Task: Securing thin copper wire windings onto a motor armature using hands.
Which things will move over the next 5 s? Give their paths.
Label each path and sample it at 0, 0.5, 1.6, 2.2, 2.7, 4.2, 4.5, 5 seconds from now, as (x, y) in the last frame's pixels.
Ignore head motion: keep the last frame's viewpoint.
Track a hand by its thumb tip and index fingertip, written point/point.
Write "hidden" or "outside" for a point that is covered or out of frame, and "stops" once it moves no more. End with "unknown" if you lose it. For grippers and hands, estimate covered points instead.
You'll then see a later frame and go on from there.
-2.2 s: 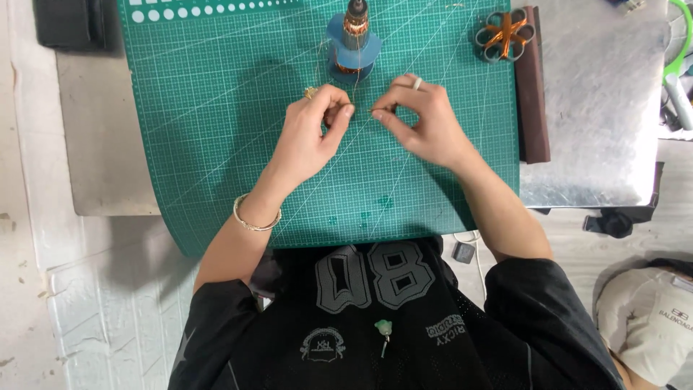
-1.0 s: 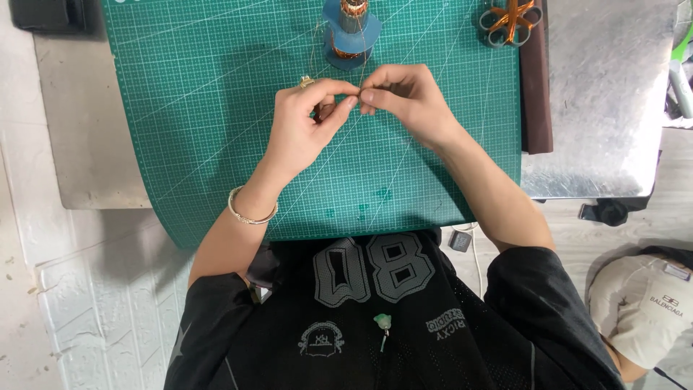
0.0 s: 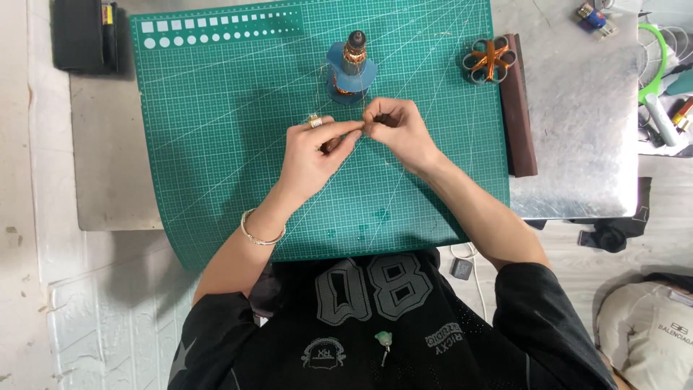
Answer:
thin copper wire: (364, 127) (364, 124) (361, 119) (364, 116) (367, 118) (374, 130) (380, 126) (360, 123)
left hand: (357, 131)/(361, 127) (355, 134)/(359, 134) (354, 126)/(359, 120) (361, 122)/(363, 115) (363, 126)/(367, 118) (343, 120)/(345, 119) (343, 120)/(344, 117) (355, 130)/(355, 126)
right hand: (361, 128)/(364, 130) (372, 125)/(370, 125) (365, 124)/(362, 125) (365, 125)/(363, 125) (368, 126)/(365, 126) (415, 159)/(415, 159) (422, 148)/(433, 144) (404, 99)/(391, 79)

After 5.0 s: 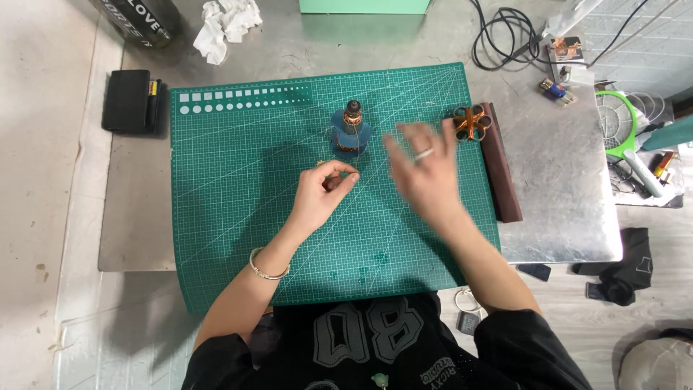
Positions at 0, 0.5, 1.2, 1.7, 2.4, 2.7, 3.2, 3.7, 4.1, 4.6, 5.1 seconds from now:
right hand: (397, 153)/(385, 138) (365, 179)/(360, 172) (368, 179)/(364, 176) stops

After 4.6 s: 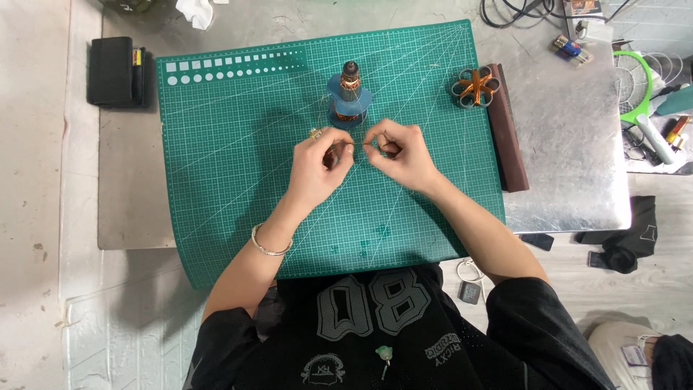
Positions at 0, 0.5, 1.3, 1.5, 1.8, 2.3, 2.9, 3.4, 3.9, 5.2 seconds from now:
thin copper wire: (358, 142) (363, 145) (365, 143) (359, 144) (359, 142) (360, 142) (364, 145) (374, 131) (397, 117) (363, 144)
left hand: (348, 144)/(353, 147) (358, 149)/(359, 148) (354, 146)/(357, 145) (353, 143)/(358, 146) (355, 143)/(357, 143) (356, 145)/(358, 144) (352, 145)/(355, 148) (341, 142)/(344, 145) (340, 141)/(337, 148) (358, 144)/(356, 148)
right hand: (368, 149)/(364, 145) (369, 147)/(364, 146) (374, 150)/(371, 151) (366, 151)/(360, 148) (363, 149)/(359, 146) (363, 148)/(359, 147) (375, 147)/(375, 150) (410, 120)/(409, 122) (472, 87)/(473, 85) (365, 149)/(360, 144)

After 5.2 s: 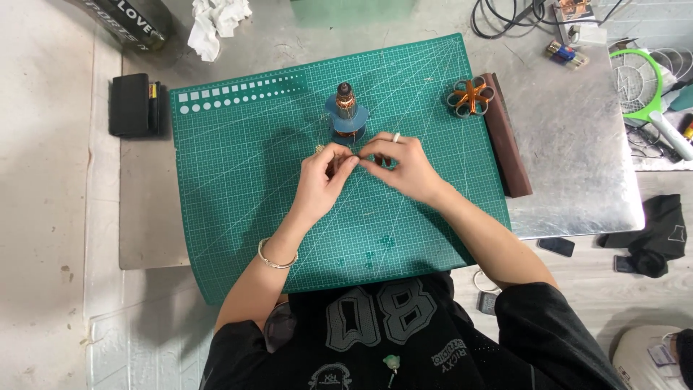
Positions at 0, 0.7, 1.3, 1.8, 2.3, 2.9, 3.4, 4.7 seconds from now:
thin copper wire: (360, 157) (358, 158) (358, 164) (363, 163) (371, 146) (396, 131) (412, 132) (360, 159)
left hand: (355, 158)/(354, 161) (354, 162)/(355, 161) (350, 165)/(353, 168) (340, 166)/(342, 170) (329, 165)/(331, 169) (320, 166)/(321, 172) (326, 167)/(322, 173) (355, 166)/(356, 161)
right hand: (362, 162)/(357, 158) (361, 157)/(356, 159) (366, 157)/(364, 165) (385, 147)/(383, 155) (415, 128)/(412, 135) (492, 92)/(486, 91) (570, 73)/(567, 69) (365, 161)/(361, 161)

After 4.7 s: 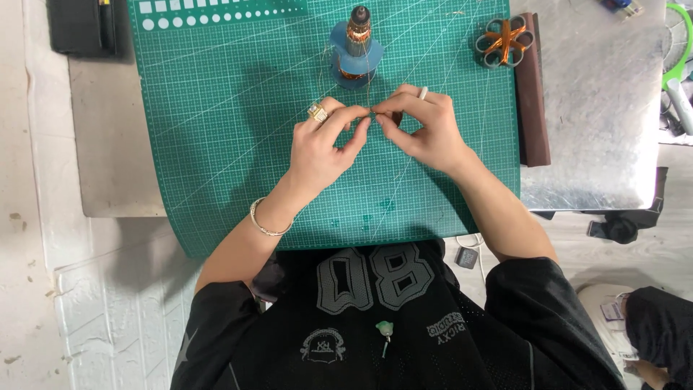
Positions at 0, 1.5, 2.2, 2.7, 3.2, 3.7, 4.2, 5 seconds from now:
thin copper wire: (372, 112) (367, 117) (366, 116) (368, 120) (368, 119) (361, 129) (357, 129) (365, 124)
left hand: (364, 120)/(367, 113) (362, 123)/(358, 122) (361, 124)/(357, 121) (358, 127)/(357, 123) (360, 126)/(359, 123) (357, 136)/(358, 139) (353, 138)/(361, 146) (368, 135)/(365, 136)
right hand: (378, 114)/(374, 114) (378, 111)/(377, 115) (374, 114)/(374, 114) (379, 115)/(379, 117) (376, 112)/(377, 113) (367, 127)/(364, 126) (361, 130)/(360, 130) (369, 119)/(362, 119)

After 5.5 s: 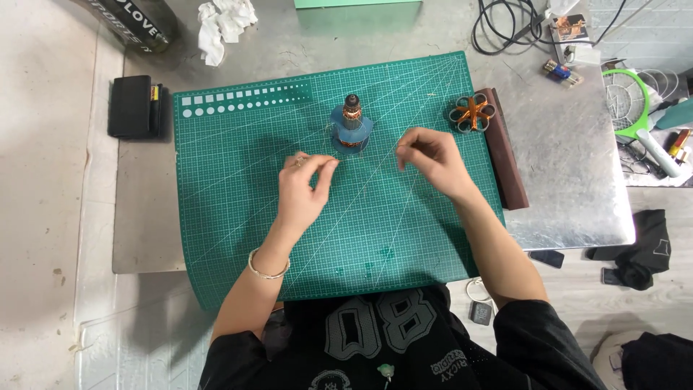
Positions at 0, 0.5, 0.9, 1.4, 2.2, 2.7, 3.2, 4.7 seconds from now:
thin copper wire: (366, 165) (362, 179) (364, 177) (368, 182) (366, 173) (364, 176) stops
left hand: (334, 159)/(340, 163) (357, 197)/(360, 207) (370, 199)/(371, 202) (372, 200)/(373, 197) (351, 182)/(361, 189) (365, 188)/(371, 195) (370, 195)/(372, 198) (365, 192)/(367, 194)
right hand: (397, 148)/(393, 156) (367, 172)/(355, 174) (372, 166)/(365, 158) (370, 182)/(367, 179) (381, 169)/(377, 173) (373, 169)/(367, 167) (362, 180)/(355, 184) (366, 176)/(360, 179)

